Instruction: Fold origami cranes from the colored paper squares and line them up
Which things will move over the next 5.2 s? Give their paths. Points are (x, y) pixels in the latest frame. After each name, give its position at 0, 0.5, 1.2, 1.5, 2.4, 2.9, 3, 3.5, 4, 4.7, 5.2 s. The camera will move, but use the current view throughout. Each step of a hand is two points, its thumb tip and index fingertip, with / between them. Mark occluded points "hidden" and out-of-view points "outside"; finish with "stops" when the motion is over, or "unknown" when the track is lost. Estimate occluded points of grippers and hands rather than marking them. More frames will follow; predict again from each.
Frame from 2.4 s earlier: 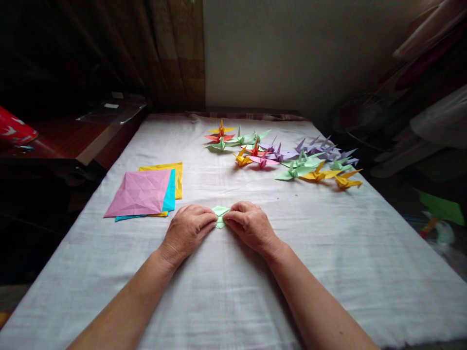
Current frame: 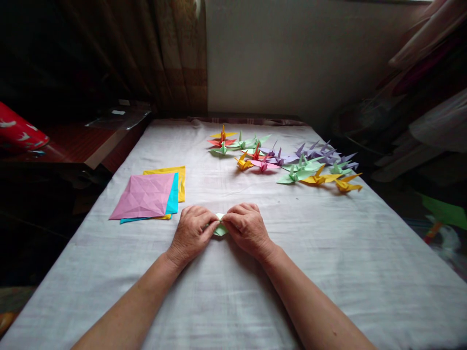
light green folded origami paper: (220, 225) (220, 217) (225, 221) (225, 220) (225, 219) (226, 216) stops
left hand: (218, 222)/(217, 224) (210, 215)/(209, 218) (218, 224)/(220, 215) (215, 221)/(220, 209) (221, 227)/(221, 229) (219, 224)/(220, 224) stops
right hand: (221, 221)/(222, 224) (235, 215)/(230, 207) (241, 209)/(239, 207) (239, 212)/(239, 211) (232, 230)/(230, 225) (231, 223)/(232, 224) (230, 221)/(232, 224) (231, 220)/(231, 221) (236, 219)/(236, 219) (236, 221)/(234, 216) (238, 224)/(234, 225)

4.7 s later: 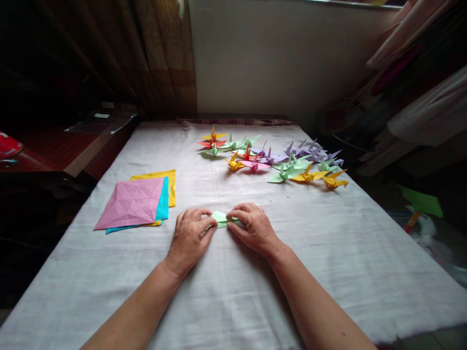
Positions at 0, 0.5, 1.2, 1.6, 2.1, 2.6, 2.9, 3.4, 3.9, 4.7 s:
light green folded origami paper: (220, 219) (219, 218) (223, 214) (227, 211) (223, 212) (218, 213) stops
left hand: (213, 225)/(216, 226) (212, 224)/(214, 225) (222, 230)/(223, 218) (221, 231)/(228, 228) (211, 224)/(220, 221) (215, 221)/(216, 220) (213, 218)/(214, 220) (210, 217)/(211, 218) (211, 215)/(210, 210) (212, 217)/(215, 215)
right hand: (229, 223)/(226, 219) (231, 226)/(227, 228) (240, 215)/(222, 202) (235, 216)/(222, 211) (236, 222)/(229, 213) (221, 220)/(220, 220) (222, 216)/(221, 218) stops

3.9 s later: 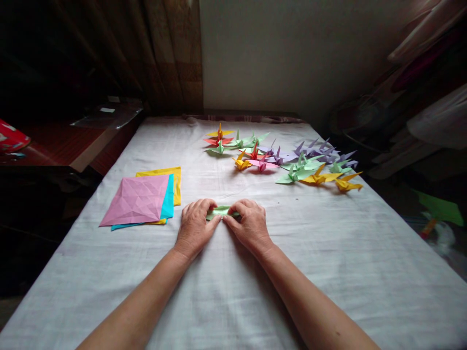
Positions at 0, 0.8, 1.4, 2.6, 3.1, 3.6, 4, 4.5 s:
light green folded origami paper: (222, 212) (224, 213) (225, 212) (224, 214) (218, 200) (226, 220) (232, 224) (232, 225)
left hand: (217, 215)/(216, 211) (218, 217)/(221, 216) (221, 217)/(222, 216) (218, 215)/(220, 211) (214, 206)/(212, 207) (229, 218)/(223, 223) (234, 227)/(227, 230) (228, 230)/(235, 220)
right hand: (225, 215)/(229, 216) (227, 216)/(226, 217) (228, 213)/(228, 217) (232, 210)/(230, 214) (240, 204)/(243, 191) (229, 213)/(229, 215) (232, 212)/(237, 214) (236, 207)/(235, 208)

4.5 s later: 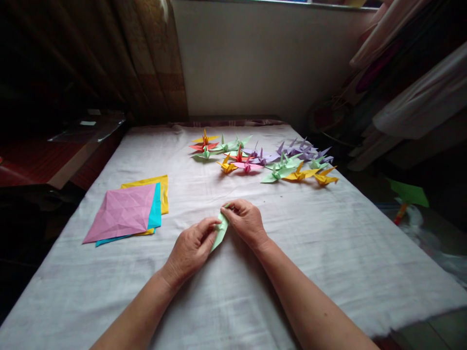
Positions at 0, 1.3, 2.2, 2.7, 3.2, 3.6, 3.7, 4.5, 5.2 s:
left hand: (216, 233)/(222, 223) (214, 234)/(218, 222) (214, 219)/(220, 212) (215, 234)/(220, 213) (208, 232)/(214, 228) (211, 238)/(215, 225) (212, 240)/(215, 225) (212, 227)/(214, 227) (213, 220)/(212, 222)
right hand: (223, 210)/(223, 212) (223, 219)/(215, 211) (223, 253)/(216, 240) (217, 253)/(216, 240) (218, 242)/(215, 235) (219, 236)/(214, 232) (219, 235)/(214, 231) (220, 229)/(218, 226) (219, 215)/(222, 219)

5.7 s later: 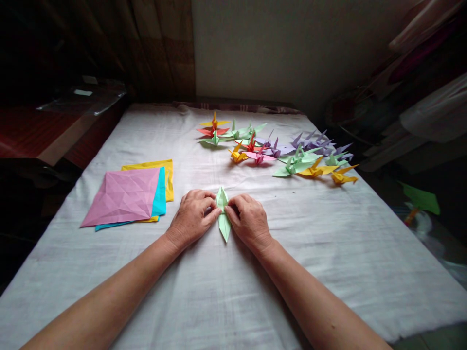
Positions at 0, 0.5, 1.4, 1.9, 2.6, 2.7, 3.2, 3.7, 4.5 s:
left hand: (219, 211)/(215, 213) (218, 210)/(221, 208) (220, 208)/(219, 208) (218, 209)/(222, 200) (222, 210)/(222, 210) (223, 211)/(221, 210) (221, 212)/(216, 213) (224, 212)/(223, 214) (221, 225)/(228, 223)
right hand: (227, 206)/(228, 209) (229, 210)/(224, 209) (229, 224)/(222, 211) (234, 218)/(230, 208) (231, 227)/(219, 208) (231, 227)/(218, 208) (231, 228)/(223, 197) (234, 213)/(239, 185) (236, 209)/(230, 192)

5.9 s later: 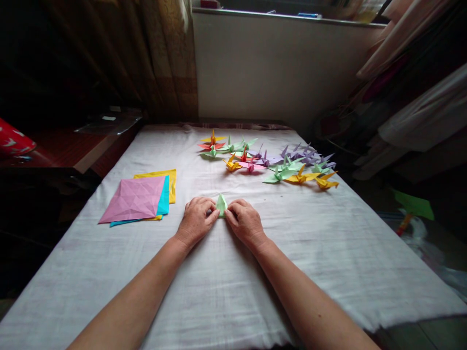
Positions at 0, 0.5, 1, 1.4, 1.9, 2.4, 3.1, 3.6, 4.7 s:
left hand: (218, 211)/(216, 215) (218, 211)/(215, 215) (218, 214)/(215, 213) (217, 213)/(215, 204) (216, 214)/(214, 203) (219, 215)/(219, 207) (220, 213)/(215, 201) (223, 211)/(223, 206) (229, 214)/(226, 205)
right hand: (226, 210)/(227, 217) (227, 212)/(225, 211) (223, 213)/(224, 214) (226, 214)/(224, 215) (228, 214)/(224, 209) (226, 215)/(224, 209) (229, 212)/(227, 208) (224, 213)/(227, 206) (223, 213)/(223, 213)

